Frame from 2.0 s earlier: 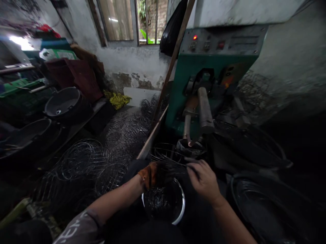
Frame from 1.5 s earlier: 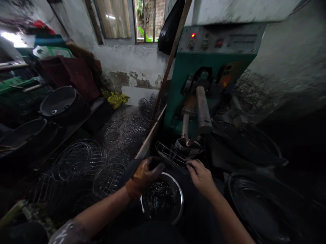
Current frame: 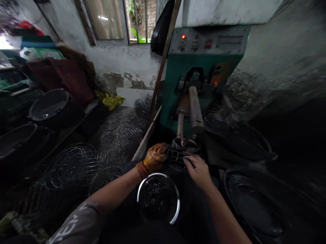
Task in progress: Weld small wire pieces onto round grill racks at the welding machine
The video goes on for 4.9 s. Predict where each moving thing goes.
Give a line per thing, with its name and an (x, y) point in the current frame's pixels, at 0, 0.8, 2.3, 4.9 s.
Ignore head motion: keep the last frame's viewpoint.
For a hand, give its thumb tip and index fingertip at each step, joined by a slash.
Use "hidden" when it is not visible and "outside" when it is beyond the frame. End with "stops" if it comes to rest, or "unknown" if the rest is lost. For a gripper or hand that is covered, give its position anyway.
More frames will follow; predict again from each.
round wire grill rack: (178, 157) (181, 155) (183, 150) (176, 149)
left hand: (169, 160)/(170, 155) (169, 158)/(169, 154) (174, 149)/(175, 145) (162, 149)/(164, 143)
right hand: (185, 159)/(182, 159) (189, 153)/(188, 155) (192, 148)/(192, 150) (190, 151)/(185, 148)

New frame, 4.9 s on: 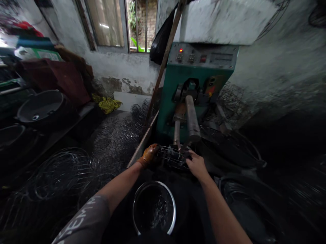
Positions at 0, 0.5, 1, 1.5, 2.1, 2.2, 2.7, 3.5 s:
round wire grill rack: (172, 156) (172, 156) (171, 158) (171, 159) (172, 157) (171, 156) (171, 155) (179, 159)
left hand: (159, 156)/(161, 149) (157, 156)/(160, 150) (157, 158)/(160, 153) (157, 158)/(159, 153) (158, 159)/(160, 152) (159, 158)/(161, 150) (161, 155)/(162, 149) (167, 158)/(167, 145)
right hand: (186, 158)/(182, 155) (179, 162)/(180, 153) (179, 167)/(180, 159) (183, 161)/(181, 160) (184, 158)/(181, 157) (185, 156)/(182, 154) (184, 154)/(182, 154) (195, 162)/(193, 160)

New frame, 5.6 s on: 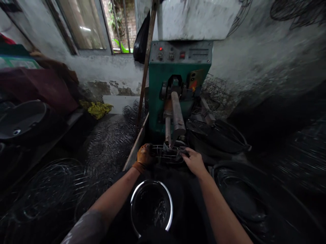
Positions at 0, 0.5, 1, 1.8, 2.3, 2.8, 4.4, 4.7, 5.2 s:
round wire grill rack: (166, 153) (163, 153) (164, 152) (175, 152) (173, 165) (168, 161) (164, 151) (167, 151) (167, 152)
right hand: (182, 152)/(180, 152) (177, 150)/(174, 149) (175, 149)/(174, 149) (188, 155)/(189, 156) (191, 170)/(194, 174) (184, 165)/(185, 164) (177, 150)/(173, 150) (183, 151)/(182, 148) (180, 151)/(178, 152)

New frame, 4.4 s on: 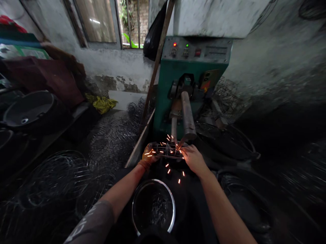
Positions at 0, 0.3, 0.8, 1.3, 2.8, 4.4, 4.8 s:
round wire grill rack: (170, 152) (172, 152) (172, 153) (174, 161) (176, 170) (180, 153) (174, 157)
left hand: (160, 154)/(156, 145) (162, 154)/(159, 140) (159, 154)/(161, 145) (157, 158)/(162, 152) (169, 176)/(173, 158) (168, 157)/(168, 147) (160, 158)/(160, 150)
right hand: (184, 152)/(179, 152) (190, 154)/(188, 151) (187, 153)/(184, 155) (188, 164)/(187, 166) (186, 171)/(187, 175) (195, 154)/(194, 152) (190, 158)/(188, 158)

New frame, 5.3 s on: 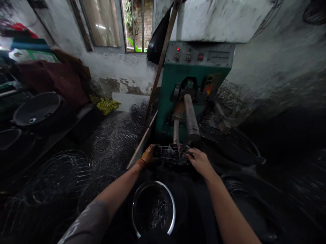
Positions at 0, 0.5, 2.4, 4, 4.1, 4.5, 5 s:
round wire grill rack: (171, 155) (177, 155) (170, 153) (172, 155) (171, 155) (182, 157) (185, 157)
right hand: (186, 153)/(185, 156) (198, 155)/(196, 152) (183, 154)/(180, 151) (184, 152)/(181, 149) (185, 153)/(182, 149) (203, 162)/(200, 157) (199, 161)/(195, 157)

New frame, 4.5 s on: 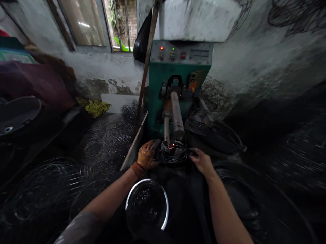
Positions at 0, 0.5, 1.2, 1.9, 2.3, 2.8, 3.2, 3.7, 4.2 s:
round wire grill rack: (173, 152) (176, 152) (173, 167) (171, 157) (170, 151) (167, 154) stops
left hand: (163, 160)/(160, 141) (169, 159)/(167, 142) (170, 171)/(169, 167) unknown
right hand: (192, 155)/(190, 151) (189, 155)/(185, 151) (184, 169)/(178, 167) (184, 157)/(181, 154) (176, 177)/(173, 176) stops

